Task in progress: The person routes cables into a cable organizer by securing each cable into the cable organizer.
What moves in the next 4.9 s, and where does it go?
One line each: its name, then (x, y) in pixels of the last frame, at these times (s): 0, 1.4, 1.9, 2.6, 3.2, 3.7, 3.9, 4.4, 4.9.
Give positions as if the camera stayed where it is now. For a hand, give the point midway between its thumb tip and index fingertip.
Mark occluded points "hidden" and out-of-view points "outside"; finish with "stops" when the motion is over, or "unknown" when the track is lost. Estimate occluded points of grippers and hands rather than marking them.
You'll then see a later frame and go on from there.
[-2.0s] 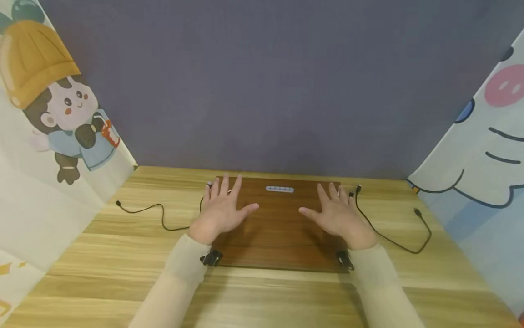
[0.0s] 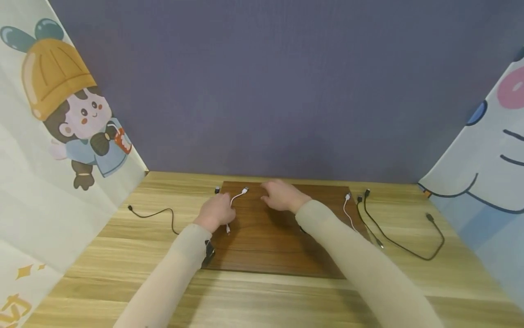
short white USB cable: (230, 206) (222, 221) (240, 201) (246, 204) (254, 212) (271, 212) (274, 213) (279, 210) (281, 204)
left hand: (231, 210) (234, 202) (234, 203) (242, 209) (250, 220) (263, 226) (268, 227) (275, 229) (278, 227)
right hand: (263, 192) (248, 200) (249, 200) (262, 198) (273, 195) (286, 188) stops

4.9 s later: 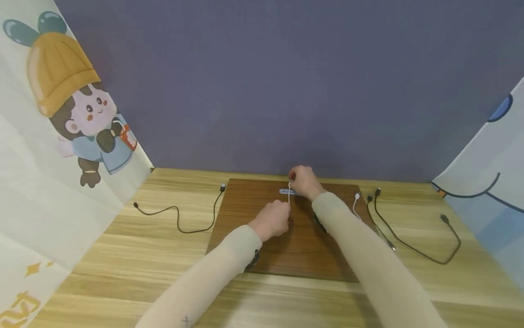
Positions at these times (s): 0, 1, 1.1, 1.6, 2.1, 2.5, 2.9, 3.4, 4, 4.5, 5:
left hand: (287, 223) (292, 227) (292, 228) (291, 229) (289, 228) (287, 230) (289, 229) (293, 237) (291, 241) (280, 228) (253, 206)
right hand: (293, 181) (290, 183) (290, 183) (292, 190) (306, 199) (321, 201) (319, 200) (302, 208) (298, 213) (298, 217) (300, 222)

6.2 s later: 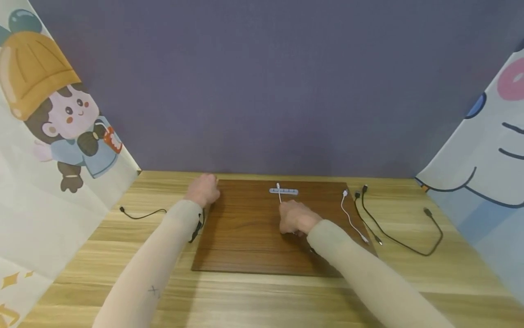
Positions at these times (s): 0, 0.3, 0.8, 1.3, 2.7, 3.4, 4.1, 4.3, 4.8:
long black USB cable: (164, 210) (164, 210) (169, 215) (166, 221) (169, 215) (225, 238) (233, 239) (233, 240) (238, 234)
left hand: (215, 191) (213, 188) (216, 188) (214, 190) (245, 187) (263, 183) (268, 178) stops
right hand: (289, 229) (290, 228) (289, 229) (289, 230) (283, 225) (249, 229) (264, 226) (267, 228) (274, 227)

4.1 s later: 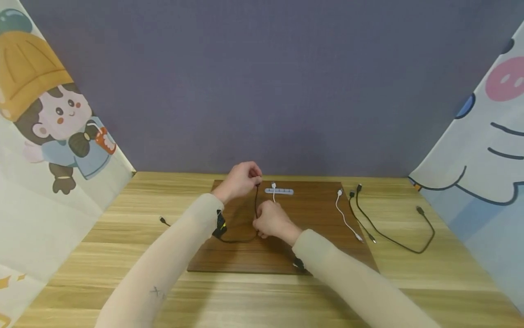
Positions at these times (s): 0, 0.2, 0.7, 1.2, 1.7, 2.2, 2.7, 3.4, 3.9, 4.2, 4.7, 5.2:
long black USB cable: (228, 241) (229, 242) (232, 237) (235, 236) (241, 235) (242, 236) (241, 236) (242, 238) (243, 240) (243, 241) stops
left hand: (264, 179) (264, 178) (266, 176) (269, 176) (273, 178) (274, 180) (272, 180) (272, 181) (272, 184) (272, 187) (272, 197) (266, 202)
right hand: (260, 226) (263, 228) (269, 227) (270, 230) (268, 233) (269, 234) (269, 235) (268, 234) (270, 238) (268, 246) (281, 244) (303, 232)

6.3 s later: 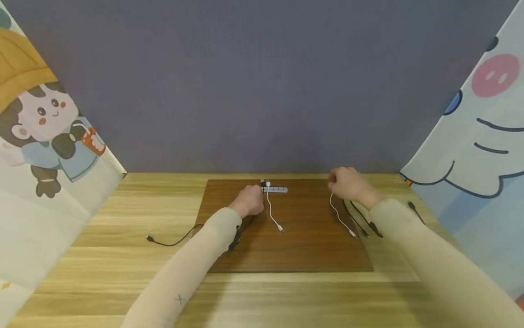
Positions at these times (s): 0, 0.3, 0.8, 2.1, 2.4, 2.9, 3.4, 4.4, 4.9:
short white USB cable: (337, 213) (337, 213) (338, 215) (322, 223) (317, 225) (305, 226) (292, 222) (282, 210) (280, 206)
left hand: (259, 205) (259, 205) (259, 207) (262, 209) (271, 207) (296, 208) (295, 214) (283, 223) (283, 221)
right hand: (332, 183) (333, 179) (337, 190) (322, 202) (316, 201) (306, 199) (304, 195) (298, 181) (286, 175)

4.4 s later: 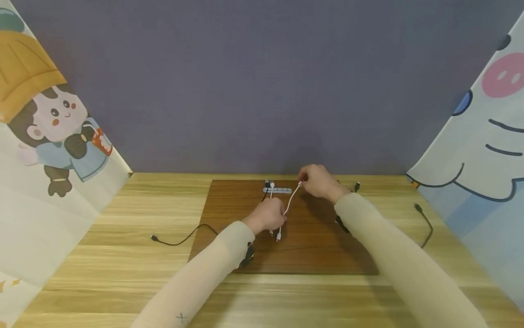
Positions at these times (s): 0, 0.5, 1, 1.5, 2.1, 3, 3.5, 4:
short white USB cable: (287, 210) (286, 206) (284, 205) (284, 201) (279, 192) (275, 198) stops
right hand: (301, 182) (290, 176) (283, 177) (281, 176) (282, 178) (284, 180) (303, 180) (334, 174)

